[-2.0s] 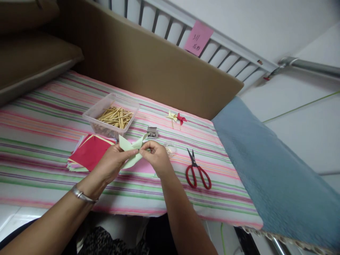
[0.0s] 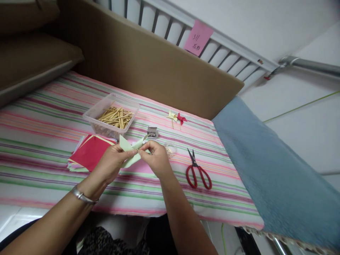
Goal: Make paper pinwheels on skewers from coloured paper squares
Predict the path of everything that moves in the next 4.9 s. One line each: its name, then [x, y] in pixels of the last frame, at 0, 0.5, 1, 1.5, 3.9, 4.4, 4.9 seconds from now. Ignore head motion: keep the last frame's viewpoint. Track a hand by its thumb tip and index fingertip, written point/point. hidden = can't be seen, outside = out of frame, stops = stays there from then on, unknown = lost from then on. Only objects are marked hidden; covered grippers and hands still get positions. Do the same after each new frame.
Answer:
light green paper pinwheel: [132, 151] [129, 155] [91, 250] hidden outside hidden hidden
left hand: [140, 150]/[139, 147] [137, 156]/[136, 155] [98, 254]/[94, 247] unknown
right hand: [139, 151]/[142, 152] [139, 159]/[139, 151] outside/[118, 215] unknown

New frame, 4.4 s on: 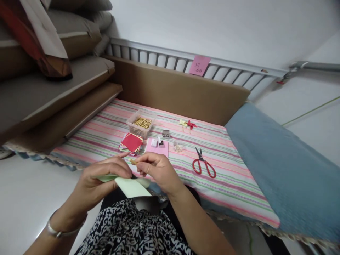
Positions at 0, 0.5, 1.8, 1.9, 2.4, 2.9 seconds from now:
light green paper pinwheel: [129, 184] [124, 195] [120, 193] [120, 193] [120, 190] [122, 191]
wooden skewer: [134, 163] [127, 176] [123, 180] stops
left hand: [125, 178]/[130, 179] [120, 184]/[125, 185] [116, 185]/[118, 186] [116, 186]/[117, 186] [117, 185]/[117, 187] [119, 185]/[119, 186]
right hand: [135, 164]/[134, 164] [130, 180]/[128, 176] [127, 182]/[123, 180] [127, 182]/[123, 181] [127, 181]/[123, 178] [129, 181]/[125, 178]

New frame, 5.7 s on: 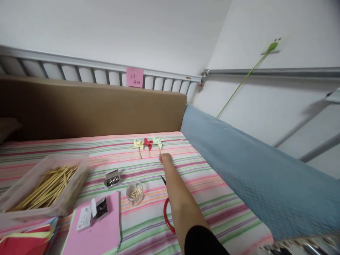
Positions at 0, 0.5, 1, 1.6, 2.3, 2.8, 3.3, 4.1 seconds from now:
right hand: [158, 152]/[159, 153] [159, 153]/[160, 154] [142, 206]/[140, 203] [121, 244]/[116, 243] [124, 244]/[119, 244] [124, 246]/[119, 247] [119, 249]/[116, 244] unknown

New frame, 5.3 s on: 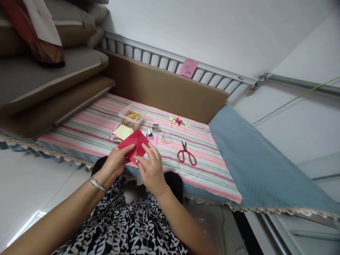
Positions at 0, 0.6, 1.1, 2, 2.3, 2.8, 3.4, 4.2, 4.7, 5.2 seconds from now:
red paper square: [135, 147] [140, 147] [140, 148] [140, 153] [141, 152] [136, 149] [139, 150] [141, 153] [144, 154] [146, 163]
left hand: [136, 146]/[135, 142] [141, 149]/[141, 146] [141, 149]/[141, 147] [142, 154]/[140, 148] [143, 153]/[141, 150] [137, 148]/[135, 147] [141, 152]/[139, 150] [144, 155]/[143, 154] [144, 157]/[142, 156] [145, 163]/[143, 162]
right hand: [140, 161]/[133, 157] [142, 152]/[140, 153] [143, 150]/[143, 152] [141, 153]/[142, 138] [142, 151]/[144, 139] [152, 155]/[153, 143] [144, 159]/[141, 159] [144, 155]/[143, 157] [147, 154]/[150, 139] [145, 161]/[142, 143]

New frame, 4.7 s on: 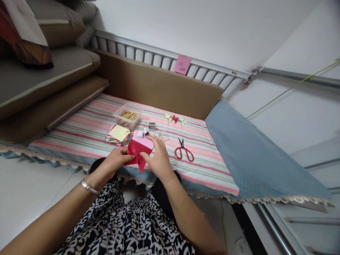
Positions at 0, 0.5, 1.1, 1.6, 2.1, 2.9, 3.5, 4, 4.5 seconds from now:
red paper square: [139, 154] [141, 162] [141, 154] [134, 151] [134, 151] [137, 154] [137, 153] [140, 159] [143, 156]
left hand: [138, 156]/[137, 155] [140, 163]/[138, 162] [141, 154]/[141, 152] [135, 149]/[133, 149] [135, 148]/[133, 148] [141, 155]/[140, 154] [141, 156]/[141, 153] [141, 160]/[140, 156] [141, 153]/[139, 146]
right hand: [142, 153]/[144, 138] [140, 161]/[137, 142] [141, 151]/[146, 137] [143, 151]/[147, 140] [142, 161]/[138, 159] [141, 156]/[139, 157] [141, 155]/[140, 157] [143, 156]/[138, 140] [144, 153]/[145, 135]

